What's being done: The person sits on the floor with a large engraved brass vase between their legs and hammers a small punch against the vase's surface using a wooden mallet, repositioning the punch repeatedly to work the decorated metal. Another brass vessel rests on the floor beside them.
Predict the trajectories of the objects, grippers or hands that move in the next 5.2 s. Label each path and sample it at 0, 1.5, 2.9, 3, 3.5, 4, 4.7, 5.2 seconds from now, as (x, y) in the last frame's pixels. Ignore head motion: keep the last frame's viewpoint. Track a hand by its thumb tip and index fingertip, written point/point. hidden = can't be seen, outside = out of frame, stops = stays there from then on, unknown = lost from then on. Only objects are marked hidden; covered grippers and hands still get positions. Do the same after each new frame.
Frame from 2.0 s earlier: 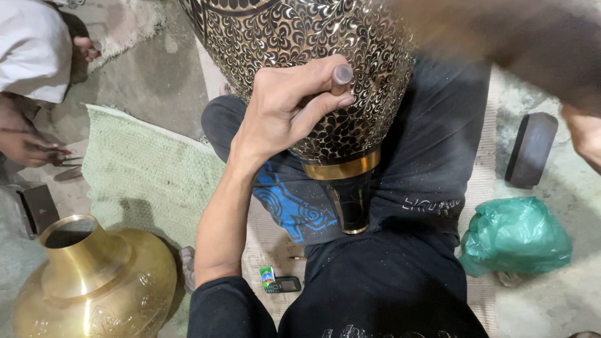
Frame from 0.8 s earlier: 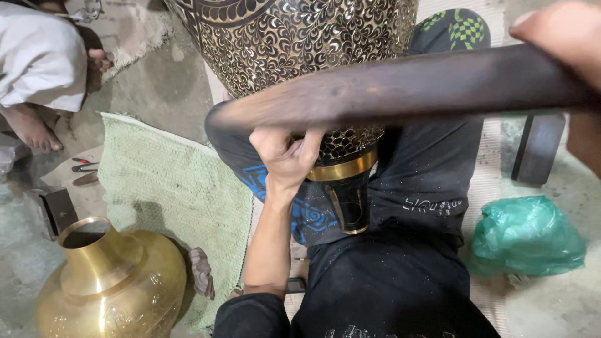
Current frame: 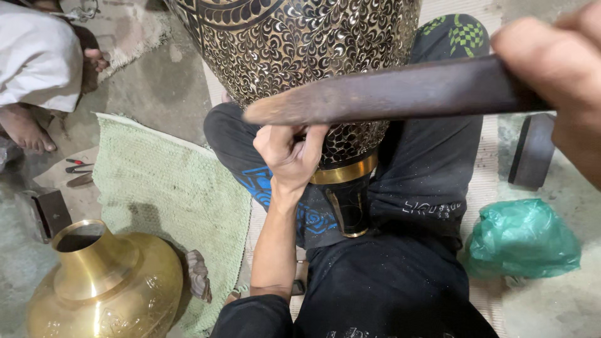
dark wooden mallet stick: (413, 92) (413, 83) (423, 124) (407, 140) (431, 111) (399, 118) (431, 99) (455, 100)
left hand: (322, 119)/(308, 120) (323, 115)/(317, 117) (331, 124)/(321, 119) (338, 127)/(322, 116) (328, 122)/(323, 112) (319, 134)/(314, 129) (329, 127)/(318, 135) (322, 114)/(313, 120)
right hand: (545, 79)/(501, 47) (527, 84)/(514, 44) (532, 113)/(522, 73) (527, 111)/(518, 80) (547, 99)/(517, 57) (538, 83)/(514, 52) (534, 87)/(527, 40) (543, 116)/(549, 72)

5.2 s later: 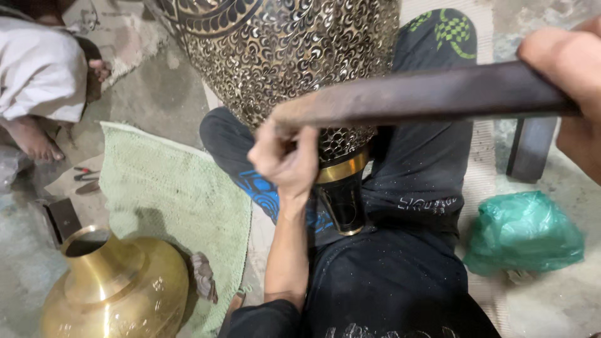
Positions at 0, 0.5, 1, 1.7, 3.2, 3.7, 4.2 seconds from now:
dark wooden mallet stick: (437, 94) (451, 97) (522, 103) (482, 117) (567, 167) (451, 133) (447, 135)
small orange-handled punch: hidden (369, 104) (368, 101) (373, 100) (373, 85) (376, 93) (245, 132)
left hand: (306, 113)/(297, 120) (366, 119)/(376, 87) (366, 120)/(377, 91) (369, 120)/(383, 92) (370, 107)/(385, 69) (375, 110)/(393, 75) (265, 137)/(250, 121)
right hand: (525, 106)/(526, 62) (465, 146)/(480, 103) (504, 160)/(527, 127) (515, 157)/(532, 133) (521, 154)/(558, 131) (491, 181)/(500, 143) (428, 170)/(457, 135)

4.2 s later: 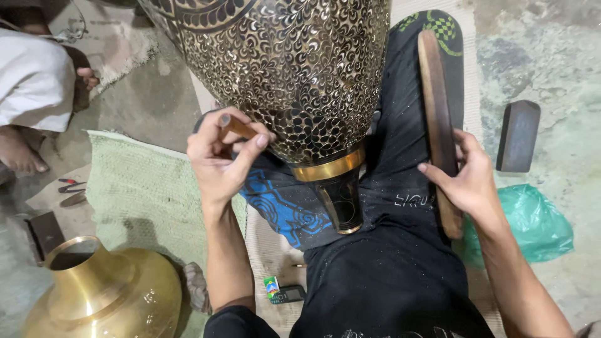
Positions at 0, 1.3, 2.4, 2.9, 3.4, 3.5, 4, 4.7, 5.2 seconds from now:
dark wooden mallet stick: (439, 131) (449, 125) (449, 123) (447, 123) (486, 103) (526, 113) (461, 107) (444, 120) (515, 119)
small orange-handled punch: (240, 129) (243, 151) hidden hidden (285, 144) (293, 125) (355, 96) (369, 106) (374, 107)
left hand: (261, 134)/(246, 118) (257, 156)/(242, 139) (422, 329)/outside outside/(408, 329) (296, 146)/(299, 133) (303, 135)/(302, 124) (354, 113)/(355, 79) (363, 129)/(381, 96) (365, 127)/(390, 94)
right hand: (423, 167)/(450, 131) (434, 158)/(440, 149) (434, 150)/(440, 138) (433, 149)/(440, 141) (445, 160)/(469, 135) (447, 165)/(469, 145) (435, 158)/(451, 142) (450, 164)/(464, 132) (475, 168)/(501, 144)

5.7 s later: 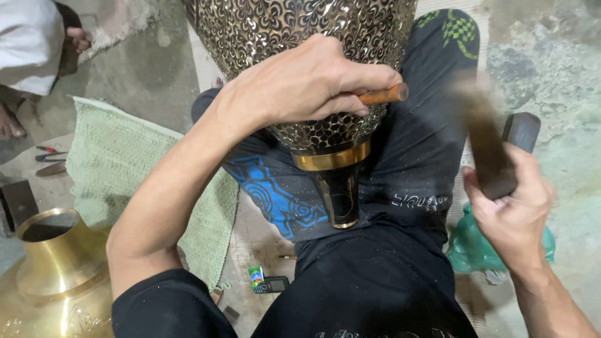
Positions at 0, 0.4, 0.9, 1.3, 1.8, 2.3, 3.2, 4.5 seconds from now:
dark wooden mallet stick: (486, 139) (522, 137) (474, 141) (509, 138) (461, 141) (487, 132) (468, 104) (460, 123)
small orange-handled punch: (380, 96) (380, 95) (380, 97) (382, 96) (383, 93) (386, 91) (363, 98) (360, 100)
left hand: (371, 116)/(401, 85) (368, 114)/(394, 85) (369, 117)/(388, 87) (369, 115)/(395, 83) (371, 109)/(401, 80) (370, 111)/(399, 80) (360, 115)/(368, 86) (361, 114)/(373, 86)
right hand: (471, 172)/(494, 147) (469, 172)/(495, 145) (470, 176)/(490, 162) (469, 178)/(494, 154) (472, 181)/(488, 152) (475, 166)/(496, 149) (476, 156)/(498, 115) (501, 154)/(505, 106)

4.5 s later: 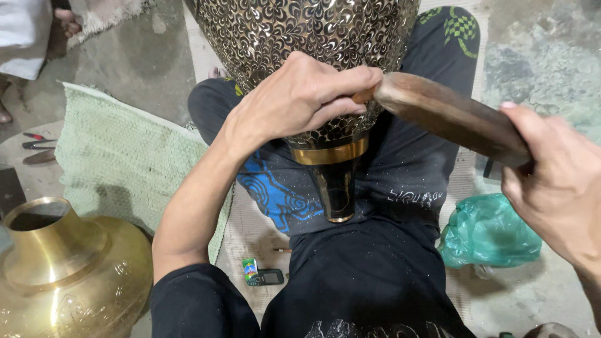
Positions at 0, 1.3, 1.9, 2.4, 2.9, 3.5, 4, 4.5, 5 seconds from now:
dark wooden mallet stick: (460, 120) (535, 100) (466, 109) (461, 89) (469, 101) (456, 110) (464, 105) (491, 90) (587, 116)
small orange-handled punch: (363, 95) (362, 76) (365, 83) (334, 98) (338, 97) hidden hidden (339, 95) (345, 89)
left hand: (364, 108)/(377, 81) (361, 96)/(366, 70) (360, 102)/(363, 78) (344, 106)/(336, 90) (342, 107)/(336, 89) (343, 110)/(341, 85) (341, 111)/(341, 89) (340, 110)/(342, 82) (348, 107)/(350, 81)
right hand: (499, 153)/(506, 104) (518, 154)/(541, 118) (508, 156)/(509, 107) (496, 142)/(498, 86) (529, 133)/(522, 87) (544, 139)/(517, 86) (542, 135)/(524, 84) (541, 135)/(528, 84) (551, 140)/(552, 91)

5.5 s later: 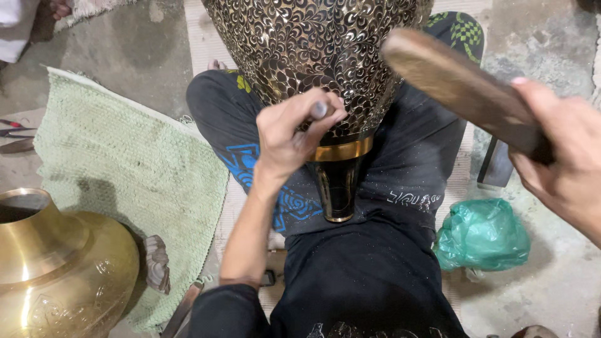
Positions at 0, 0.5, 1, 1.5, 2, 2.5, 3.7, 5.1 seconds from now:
dark wooden mallet stick: (471, 96) (437, 118) (432, 121) (443, 114) (441, 120) (444, 128) (444, 98) (411, 144)
small orange-handled punch: (316, 113) hidden hidden hidden hidden hidden (309, 135) hidden
left hand: (347, 107)/(335, 99) (328, 110)/(321, 110) (326, 114)/(320, 109) (323, 114)/(321, 107) (324, 116)/(321, 106) (322, 113)/(322, 105) (332, 122)/(310, 122) (307, 148)/(320, 130)
right hand: (519, 140)/(520, 85) (527, 124)/(506, 86) (523, 126)/(502, 84) (527, 121)/(499, 84) (536, 119)/(504, 81) (543, 126)/(498, 92) (529, 101)/(481, 75) (508, 131)/(444, 102)

